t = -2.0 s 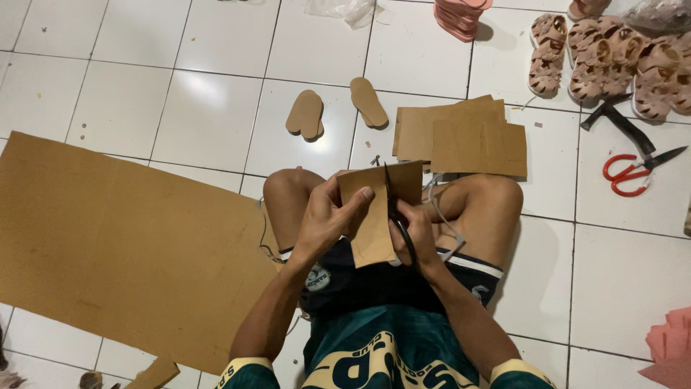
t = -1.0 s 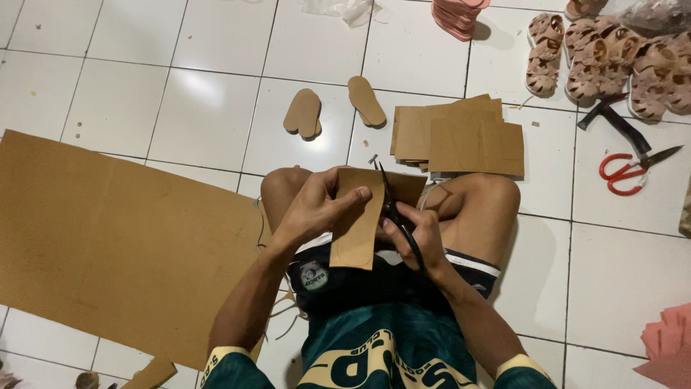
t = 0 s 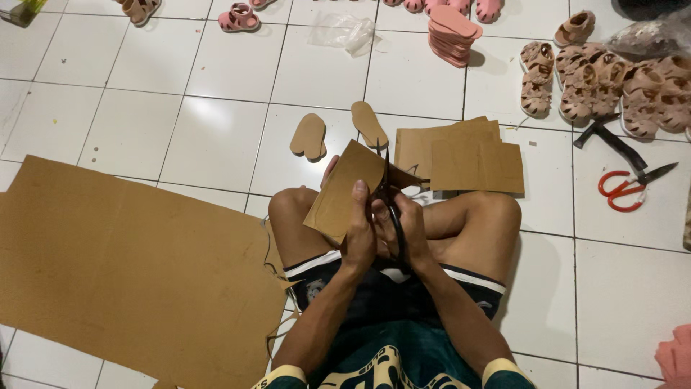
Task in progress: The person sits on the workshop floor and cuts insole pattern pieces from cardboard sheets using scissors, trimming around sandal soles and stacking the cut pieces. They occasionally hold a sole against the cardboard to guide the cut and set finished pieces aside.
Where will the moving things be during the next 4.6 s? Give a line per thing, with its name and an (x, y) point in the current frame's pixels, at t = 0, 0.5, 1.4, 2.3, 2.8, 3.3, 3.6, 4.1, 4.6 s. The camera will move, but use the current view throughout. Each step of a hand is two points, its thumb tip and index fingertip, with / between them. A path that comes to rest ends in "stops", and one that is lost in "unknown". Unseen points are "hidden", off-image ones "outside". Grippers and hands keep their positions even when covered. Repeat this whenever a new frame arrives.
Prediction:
left hand: (359, 182)/(336, 157) (361, 186)/(339, 159) (363, 191)/(345, 160) (359, 190)/(363, 186) (355, 185)/(359, 184) (358, 186)/(363, 185) stops
right hand: (373, 201)/(376, 201) (375, 205)/(375, 198) (383, 208)/(386, 210) (383, 210)/(383, 213) (379, 214)/(379, 218) (382, 213)/(381, 208) (383, 216)/(378, 212) (381, 218)/(380, 217) (384, 220)/(380, 220)

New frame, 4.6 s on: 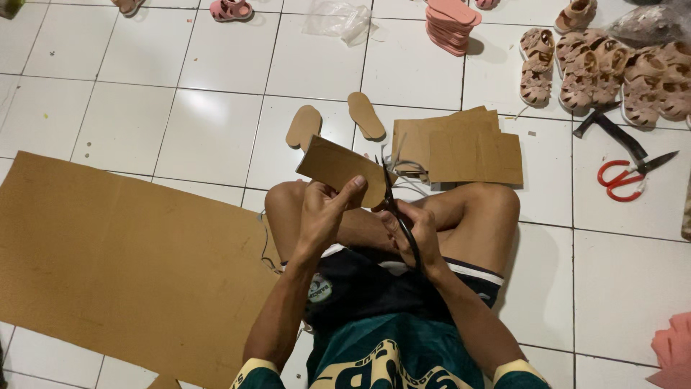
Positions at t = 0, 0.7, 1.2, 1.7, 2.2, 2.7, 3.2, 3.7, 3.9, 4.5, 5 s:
black scissors: (392, 206) (391, 209) (391, 213) (390, 216) (391, 218) (387, 224) (391, 221) (394, 224) (393, 224) (397, 225) (398, 221)
cardboard insole piece: (342, 171) (348, 174) (349, 175) (352, 176) (355, 180) (351, 182) (360, 190) (363, 192) (363, 196) (371, 210) (374, 219)
left hand: (360, 181)/(362, 180) (361, 180)/(360, 182) (362, 184)/(360, 178) (356, 180)/(356, 168) (360, 186)/(358, 175) (356, 181)/(352, 162) (366, 190)/(362, 171) (367, 190)/(364, 171) (358, 177)/(358, 164) (365, 190)/(367, 180) (372, 197)/(376, 189)
right hand: (381, 213)/(377, 213) (377, 214)/(380, 220) (379, 222)/(381, 225) (377, 224)/(382, 225) (379, 226)/(381, 227) (379, 232)/(376, 217) (379, 226)/(379, 215) (387, 230)/(383, 215) (383, 229)/(382, 215) (389, 226)/(384, 215) (388, 223)/(383, 213)

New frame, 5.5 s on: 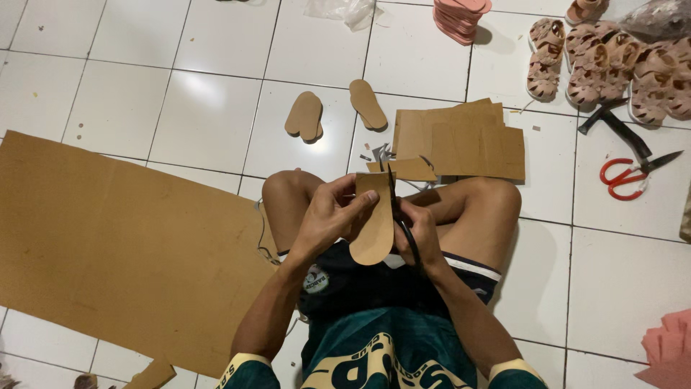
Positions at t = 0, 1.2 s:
cardboard insole piece: (373, 218) (357, 203)
left hand: (373, 195)/(376, 189) (352, 175)/(361, 157)

